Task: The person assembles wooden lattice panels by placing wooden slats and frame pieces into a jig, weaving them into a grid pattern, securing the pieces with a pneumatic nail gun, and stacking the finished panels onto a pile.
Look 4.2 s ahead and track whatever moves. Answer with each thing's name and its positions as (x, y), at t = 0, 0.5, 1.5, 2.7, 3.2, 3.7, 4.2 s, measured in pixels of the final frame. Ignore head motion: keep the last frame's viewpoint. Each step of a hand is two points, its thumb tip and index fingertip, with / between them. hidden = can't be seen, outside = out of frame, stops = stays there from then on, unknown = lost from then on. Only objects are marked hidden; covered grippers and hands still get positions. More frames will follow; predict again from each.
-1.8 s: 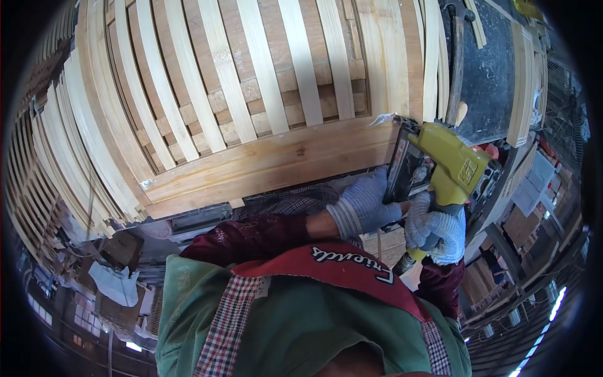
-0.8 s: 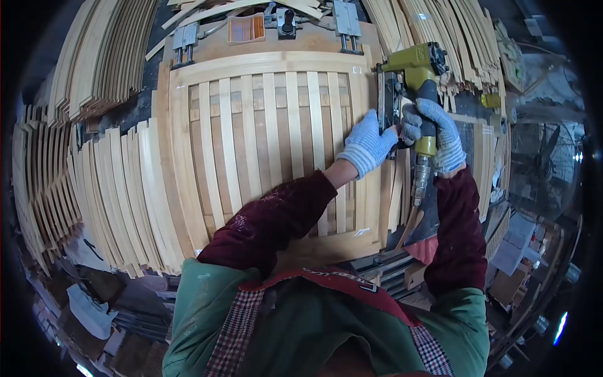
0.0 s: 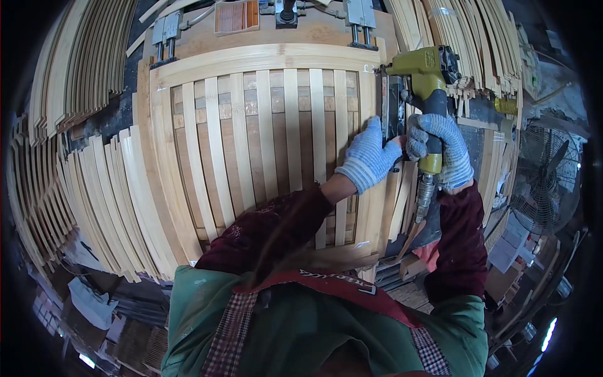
yellow-green pneumatic nail gun: (424, 94) (420, 92) (398, 88) (334, 80) (288, 76) (238, 76) (203, 77)
left hand: (402, 140)/(384, 130) (397, 141)/(377, 129) (379, 140)/(361, 130) (326, 137)/(308, 126) (289, 138)/(275, 125) (251, 136)/(242, 126) (225, 134)/(216, 127)
right hand: (424, 117)/(421, 119) (419, 118)/(414, 120) (396, 116)/(393, 117) (320, 113)/(325, 117) (266, 110)/(273, 113) (215, 113)/(226, 112) (180, 119)/(194, 113)

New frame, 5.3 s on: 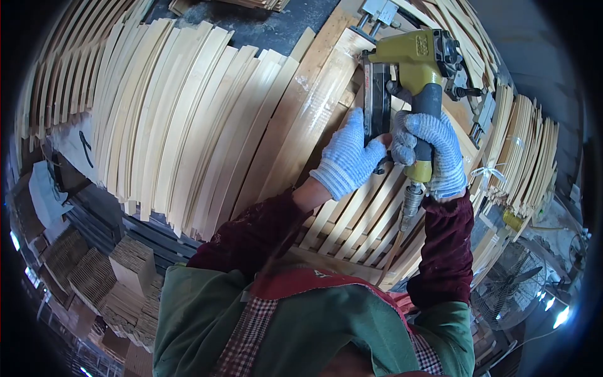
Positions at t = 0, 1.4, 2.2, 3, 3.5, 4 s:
yellow-green pneumatic nail gun: (416, 90) hidden (451, 256) (462, 262) (465, 262) (457, 289)
black pliers: (85, 147) (85, 147) (72, 181) (354, 65) (355, 64) (190, 118)
left hand: (391, 138)/(372, 123) (85, 155)/(85, 157) (61, 172)/(64, 174) (332, 70)/(326, 61) (337, 72)/(324, 64) (186, 135)/(195, 142)
right hand: (411, 118)/(406, 117) (465, 237)/(472, 226) (438, 254)/(453, 259) (453, 253)/(463, 253) (456, 250)/(467, 249) (446, 235)/(458, 227)

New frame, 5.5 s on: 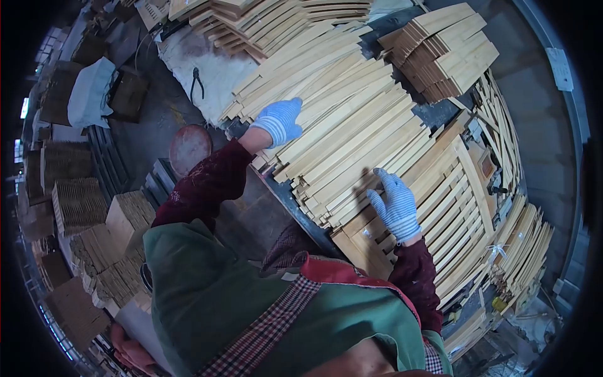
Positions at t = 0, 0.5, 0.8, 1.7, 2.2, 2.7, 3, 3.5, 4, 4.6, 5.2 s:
thin wooden slat: hidden hidden hidden (442, 236) (436, 232) (432, 265) (425, 260) (421, 258) (418, 259) (427, 262) (427, 262)
thin wooden slat: hidden hidden hidden hidden (467, 240) (462, 239) (460, 237) (454, 253) (451, 257) (455, 261) (455, 267)
thin wooden slat: hidden hidden hidden hidden hidden hidden hidden (454, 223) (454, 223) (451, 214) (434, 246)
left hand: (298, 129)/(295, 103) (294, 113)/(297, 89) (315, 114)/(308, 104) (421, 274)/(425, 261) (430, 229)/(438, 227) (427, 255)/(435, 257) (421, 253)/(427, 251) (417, 256)/(424, 253) (412, 256)/(420, 255) (412, 267)/(431, 249) (423, 258)/(439, 238)
right hand: (368, 193)/(377, 170) (369, 207)/(376, 184) (379, 212)/(377, 192) (480, 237)/(487, 228) (444, 266)/(451, 259) (447, 262)/(451, 257) (447, 261)/(450, 255) (443, 282)/(445, 272) (441, 282)/(441, 273) (450, 258)/(458, 249) (451, 259)/(457, 250)

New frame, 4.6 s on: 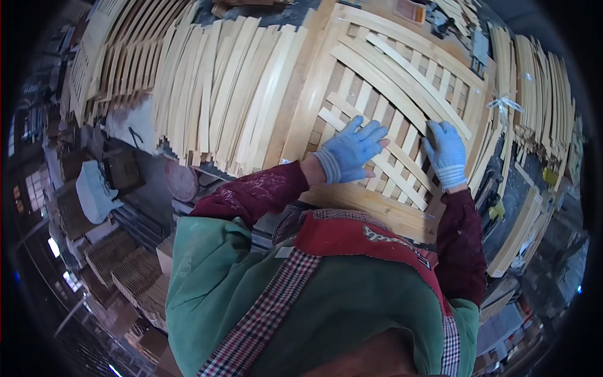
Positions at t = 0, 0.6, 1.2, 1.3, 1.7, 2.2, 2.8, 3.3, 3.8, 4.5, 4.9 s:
thin wooden slat: (384, 87) (384, 135) (384, 128) (384, 124) (391, 124) (392, 133) (390, 136) (387, 138) (384, 141) (387, 140) (391, 136)
thin wooden slat: hidden (392, 89) (399, 101) (400, 101) (400, 104) (402, 116) (395, 126) (392, 128) (389, 132) (391, 131) (393, 128)
thin wooden slat: hidden hidden hidden hidden (404, 98) (412, 97) (399, 117) (396, 120) (392, 123) (394, 123) (397, 120)
thin wooden slat: hidden hidden hidden hidden hidden hidden (402, 76) (397, 74) (399, 68) (393, 92) (398, 103)
thin wooden slat: hidden hidden hidden hidden hidden hidden hidden (401, 70) (403, 65) (407, 73) (418, 76)
pale thin wooden slat: (423, 81) (423, 81) (423, 81) (423, 81) (423, 81) (423, 81) (423, 81) (423, 81) (409, 67) (427, 81) (427, 81)
left hand: (371, 174)/(384, 140) (379, 157)/(386, 123) (377, 140)/(384, 118) (374, 127)/(381, 113) (376, 117)/(388, 113) (382, 101)/(389, 94) (380, 131)/(388, 99) (384, 144)/(392, 106) (388, 152)/(391, 111) (388, 148)/(392, 111) (385, 103)/(391, 95)
right hand: (426, 140)/(430, 123) (433, 141)/(435, 126) (432, 157)/(432, 139) (434, 157)/(432, 144) (438, 155)/(438, 140) (451, 149)/(449, 133) (443, 137)/(444, 121) (445, 122)/(442, 104) (449, 121)/(446, 103) (439, 135)/(438, 126) (451, 137)/(451, 129)

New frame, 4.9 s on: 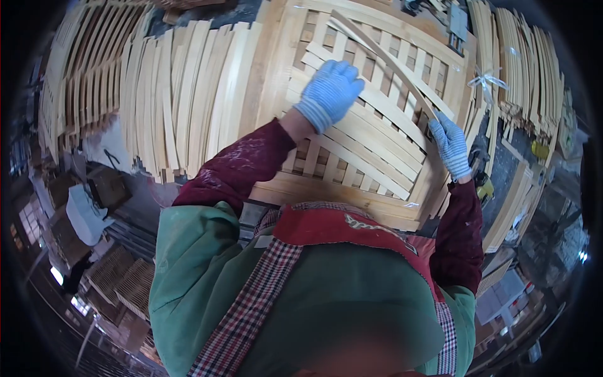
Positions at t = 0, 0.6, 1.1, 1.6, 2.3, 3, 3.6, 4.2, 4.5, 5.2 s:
thin wooden slat: (367, 92) (368, 101) (369, 101) (371, 102) (367, 99) (365, 106) (363, 110) (364, 108) (368, 107) (375, 111)
thin wooden slat: (389, 59) (375, 73) (377, 80) (378, 87) (371, 83) (378, 81) stops
left hand: (354, 94)/(359, 84) (356, 87)/(362, 59) (369, 89)/(374, 57) (358, 93)/(361, 57) (353, 102)/(358, 68) (345, 120)/(351, 87) (345, 125)/(348, 91) (346, 122)/(348, 89) (348, 121)/(348, 86) (351, 138)/(354, 126)
right hand: (431, 123)/(430, 113) (425, 124)/(420, 106) (425, 124)/(418, 107) (401, 144)/(410, 129) (400, 136)/(404, 118) (407, 136)/(404, 122) (374, 151)/(402, 124) (371, 148)/(402, 121) (379, 141)/(402, 118) (404, 187)/(408, 180)

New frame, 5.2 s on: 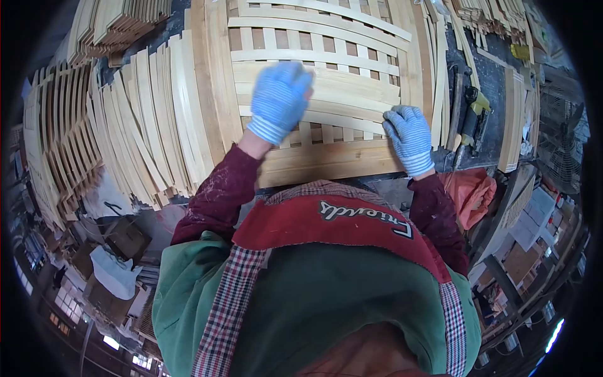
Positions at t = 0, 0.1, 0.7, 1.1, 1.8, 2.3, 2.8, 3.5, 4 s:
thin wooden slat: (323, 57) (323, 57) (320, 57) (308, 53) (302, 51) (317, 36) stops
thin wooden slat: (320, 29) (320, 29) (320, 29) (303, 22) (304, 43) (320, 50) (326, 50) stops
thin wooden slat: (330, 21) (330, 21) (330, 21) (330, 21) (330, 21) (330, 21) (309, 8) (240, 24) hidden
pale thin wooden slat: (337, 10) (337, 10) (337, 10) (337, 10) (337, 10) (337, 10) (312, 4) (253, 7) (128, 77)
left hand: (310, 93)/(307, 79) (316, 101)/(314, 94) (308, 76)/(305, 50) (297, 42)/(289, 22) (302, 62)/(288, 33) (314, 77)/(302, 34) (335, 93)/(329, 46) (325, 68)/(311, 56) (145, 129)/(144, 126)
right hand: (388, 124)/(389, 115) (387, 122)/(388, 113) (372, 106)/(383, 80) (366, 60)/(375, 40) (386, 65)/(374, 50) (378, 51)/(379, 34) (371, 27)/(366, 3) (317, 84)/(311, 54) (253, 119)/(249, 86)

